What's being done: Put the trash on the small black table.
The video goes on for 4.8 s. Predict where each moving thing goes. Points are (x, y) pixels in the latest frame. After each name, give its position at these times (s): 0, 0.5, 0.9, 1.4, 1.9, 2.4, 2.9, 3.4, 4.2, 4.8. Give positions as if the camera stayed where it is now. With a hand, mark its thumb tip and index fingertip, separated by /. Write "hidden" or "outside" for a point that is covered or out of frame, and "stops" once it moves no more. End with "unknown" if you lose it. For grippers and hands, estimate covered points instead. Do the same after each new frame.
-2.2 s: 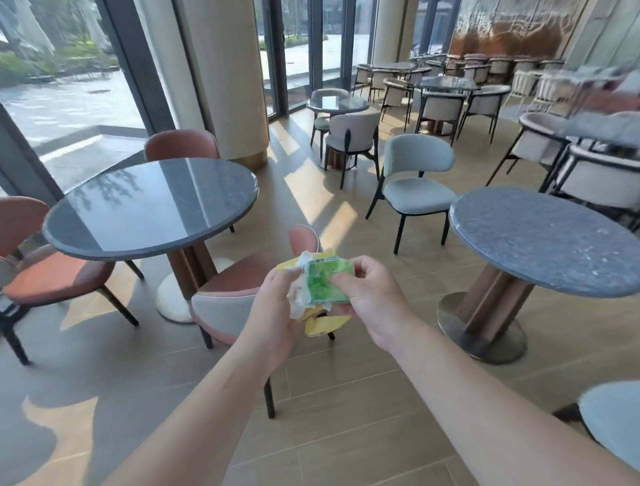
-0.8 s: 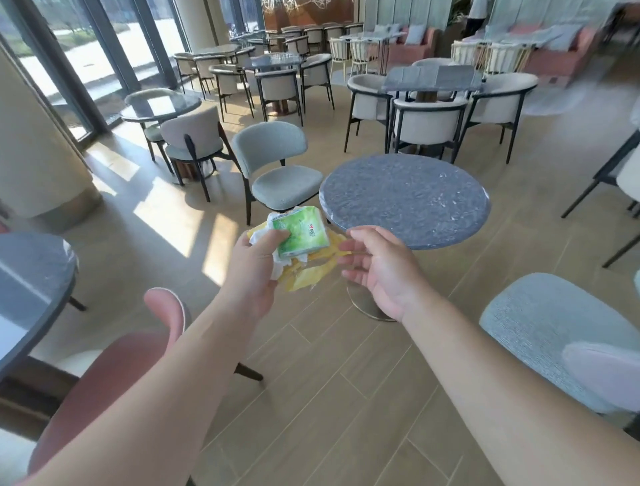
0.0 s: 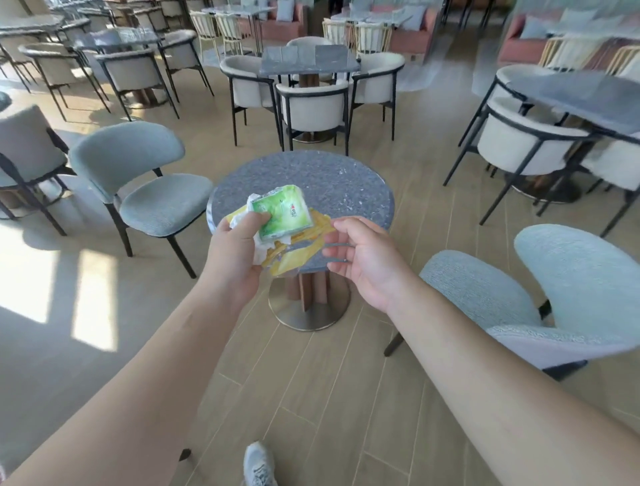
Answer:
bundle of trash with green packet, white tissue and yellow wrapper: (281, 222) (244, 158) (202, 146) (152, 116) (136, 91) (134, 96) (118, 75) (130, 72) (203, 48) (210, 45)
left hand: (267, 218)/(267, 211) (233, 151)/(228, 146) (191, 140)/(190, 137) (140, 109)/(138, 108) (126, 84)/(124, 85) (126, 91)/(124, 91) (112, 72)/(111, 72) (124, 68)/(123, 69) (197, 43)/(197, 45) (205, 42)/(207, 43)
right hand: (333, 225)/(331, 224) (275, 163)/(275, 164) (230, 144)/(229, 145) (180, 107)/(178, 108) (167, 83)/(165, 84) (157, 88)/(157, 89) (137, 68)/(137, 69) (149, 64)/(149, 65) (220, 39)/(220, 41) (224, 37)/(224, 38)

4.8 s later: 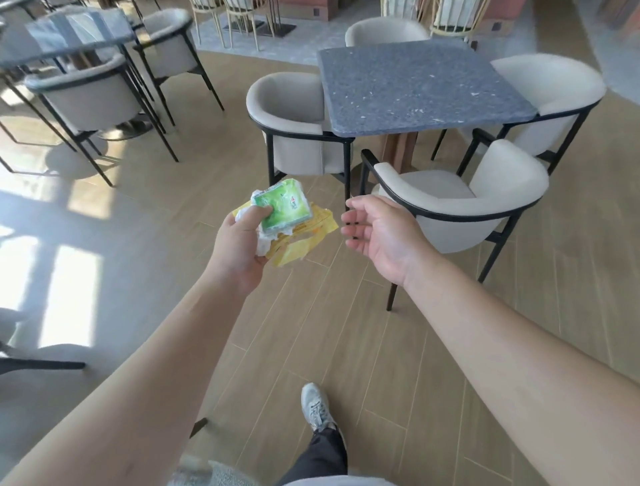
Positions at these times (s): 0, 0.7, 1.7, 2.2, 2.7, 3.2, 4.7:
bundle of trash with green packet, white tissue and yellow wrapper: (284, 217) (234, 90) (186, 17) (130, 12) outside outside outside
left hand: (270, 213)/(271, 206) (222, 84)/(221, 85) (177, 13)/(174, 13) (120, 7)/(121, 10) outside outside outside
right hand: (350, 205)/(346, 206) (281, 75)/(278, 77) (217, 1)/(213, 3) outside outside outside outside

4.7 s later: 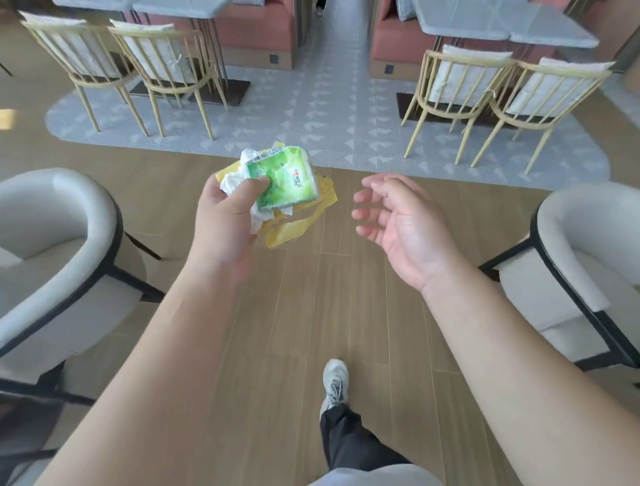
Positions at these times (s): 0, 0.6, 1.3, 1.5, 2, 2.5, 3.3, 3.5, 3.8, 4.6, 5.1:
bundle of trash with green packet, white tissue and yellow wrapper: (282, 189) (318, 51) (315, 5) outside outside outside outside outside outside outside outside
left hand: (264, 182)/(255, 172) (310, 42)/(302, 38) outside outside outside outside outside outside outside outside outside
right hand: (370, 186)/(362, 184) (371, 37)/(366, 39) (348, 3)/(346, 3) outside outside outside outside outside outside outside outside

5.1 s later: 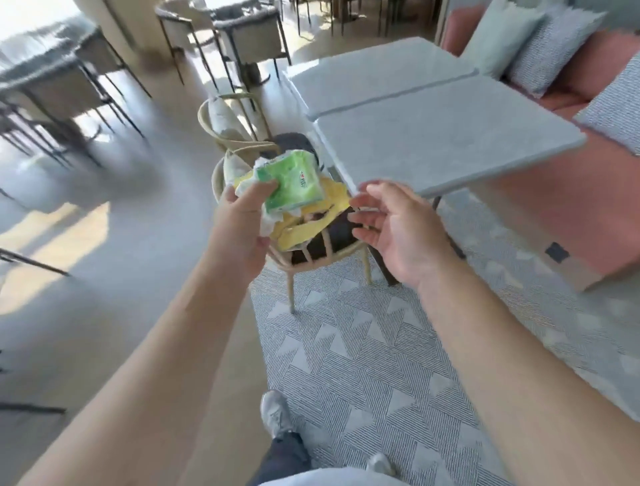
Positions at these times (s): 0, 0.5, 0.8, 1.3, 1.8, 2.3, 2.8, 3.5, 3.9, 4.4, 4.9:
bundle of trash with green packet, white tissue and yellow wrapper: (292, 193) (143, 159) (88, 139) (94, 121) (111, 68) (107, 61) (85, 32) (125, 14) outside outside outside
left hand: (277, 188)/(272, 173) (124, 155)/(123, 149) (64, 134)/(75, 135) (79, 117)/(81, 116) (101, 64)/(98, 61) (96, 55)/(98, 57) (75, 27)/(79, 29) (119, 11)/(120, 11) outside outside outside
right hand: (367, 189)/(360, 187) (187, 146)/(180, 146) (127, 128)/(122, 130) (131, 106)/(126, 107) (142, 59)/(136, 58) (136, 52)/(132, 52) (105, 29)/(101, 28) (133, 3)/(132, 5) outside outside outside

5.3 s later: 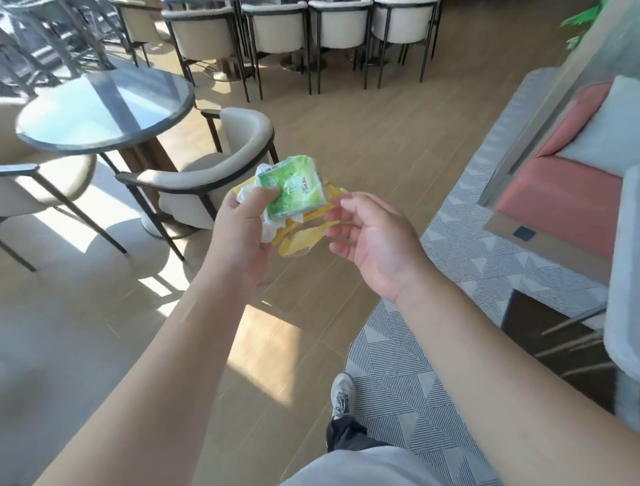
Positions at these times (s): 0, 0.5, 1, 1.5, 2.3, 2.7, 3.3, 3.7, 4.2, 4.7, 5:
bundle of trash with green packet, white tissue and yellow wrapper: (291, 199) (364, 117) (370, 89) (374, 46) (433, 11) (439, 1) outside outside outside outside outside
left hand: (276, 193)/(270, 184) (354, 109)/(350, 103) (362, 81)/(360, 80) (369, 38)/(368, 39) (430, 4)/(429, 5) outside outside outside outside outside outside
right hand: (343, 203)/(332, 199) (415, 120)/(405, 119) (412, 90)/(406, 90) (401, 41)/(397, 42) (460, 5)/(456, 6) outside outside outside outside outside outside

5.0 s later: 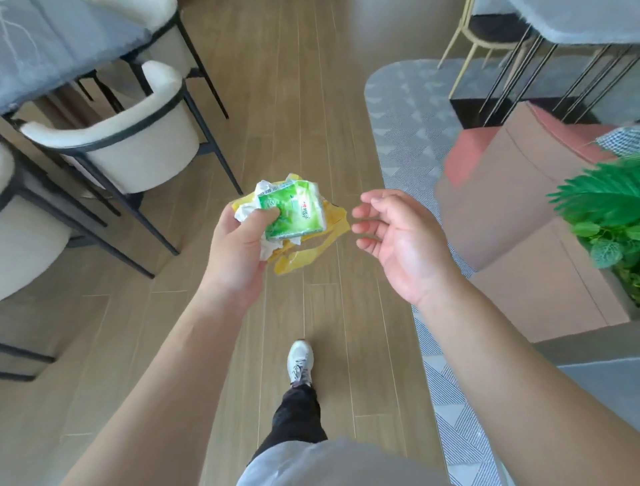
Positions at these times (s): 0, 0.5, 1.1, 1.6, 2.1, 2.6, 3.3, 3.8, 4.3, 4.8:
bundle of trash with green packet, white tissue and yellow wrapper: (290, 220) (267, 70) (296, 11) outside outside outside outside outside outside outside
left hand: (275, 213)/(270, 199) (254, 60)/(253, 55) (287, 2)/outside outside outside outside outside outside outside outside
right hand: (371, 203)/(363, 199) (327, 58)/(323, 56) outside outside outside outside outside outside outside outside

